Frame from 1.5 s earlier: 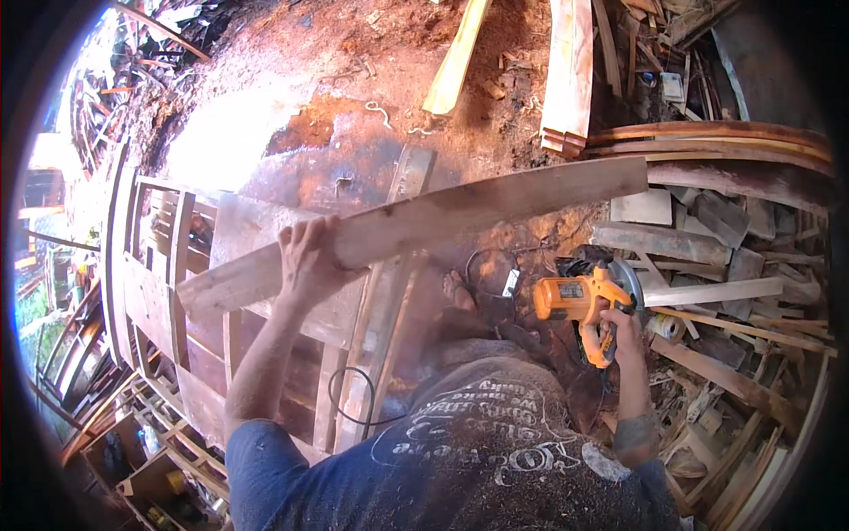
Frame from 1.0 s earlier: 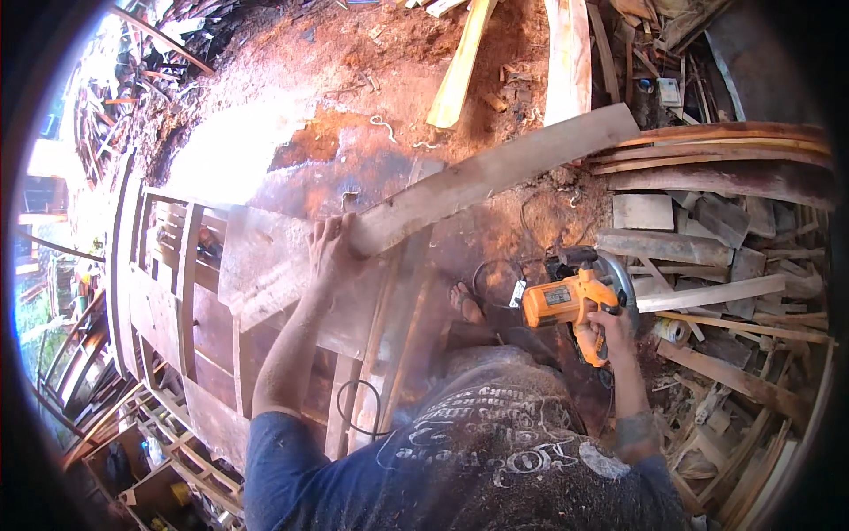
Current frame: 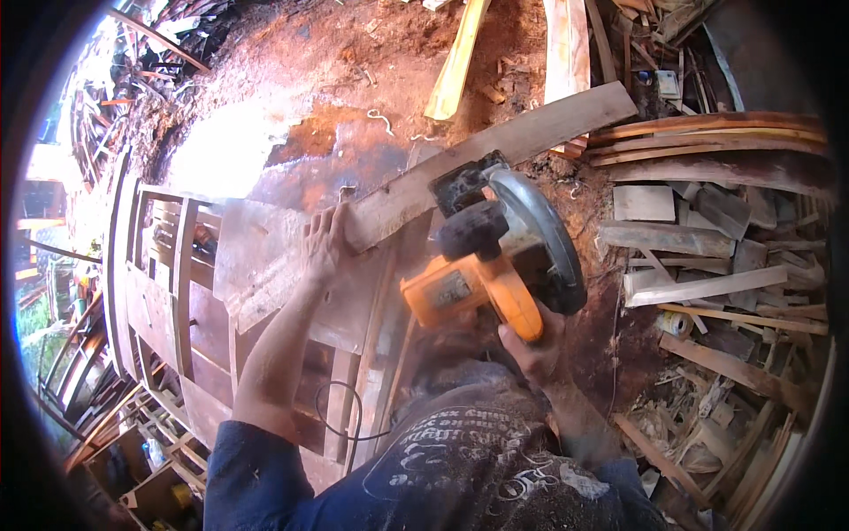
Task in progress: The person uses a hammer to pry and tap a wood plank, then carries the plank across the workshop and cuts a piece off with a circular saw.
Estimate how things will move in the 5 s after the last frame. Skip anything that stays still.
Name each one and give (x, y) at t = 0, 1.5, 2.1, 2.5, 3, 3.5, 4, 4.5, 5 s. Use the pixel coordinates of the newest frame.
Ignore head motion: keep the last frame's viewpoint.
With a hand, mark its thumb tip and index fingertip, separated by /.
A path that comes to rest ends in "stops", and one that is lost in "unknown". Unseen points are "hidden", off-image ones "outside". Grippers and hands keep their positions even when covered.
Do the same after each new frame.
wide brown wood plank: (418, 190) (395, 212) (387, 209) (384, 213) (368, 223) (362, 224) (349, 229) (342, 249) (360, 222)
orange circular saw: (497, 259) (467, 227) (452, 202) (444, 194) (439, 182) (436, 179) (436, 170) (430, 106) (647, 174)
right hand: (500, 326)/(504, 300) (471, 302)/(483, 291) (460, 270)/(472, 266) (457, 260)/(467, 255) (446, 246)/(457, 239) (444, 239)/(451, 234) (439, 228)/(447, 219) (439, 140)/(443, 129) (668, 185)/(666, 184)

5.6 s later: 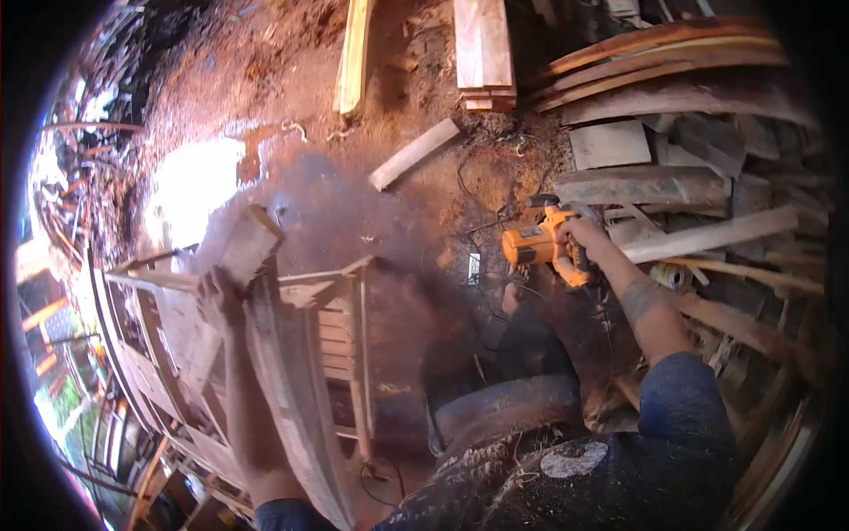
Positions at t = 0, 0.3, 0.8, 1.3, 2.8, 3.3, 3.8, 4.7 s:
wide brown wood plank: (223, 285) (225, 288) (185, 318) (159, 365) (236, 318) (225, 305) (225, 324) hidden
orange circular saw: (550, 239) (522, 231) (446, 196) (450, 201) (443, 203) (443, 203) (443, 203) hidden
short wood offcut: (414, 154) (414, 154) (414, 154) (414, 154) (419, 175) (555, 245) (529, 164) (456, 9)
left hand: (226, 277)/(212, 266) (211, 285)/(206, 280) (177, 341)/(177, 331) (172, 350)/(169, 347) (201, 318)/(206, 310) (217, 284)/(215, 281) (229, 278)/(216, 283) (231, 326)/(245, 330)
right hand: (559, 234)/(561, 239) (518, 229)/(520, 230) (444, 213)/(444, 208) (476, 217)/(465, 212) (433, 185)/(442, 172) (564, 263)/(571, 265) (541, 173)/(541, 182) (452, 10)/(482, 19)

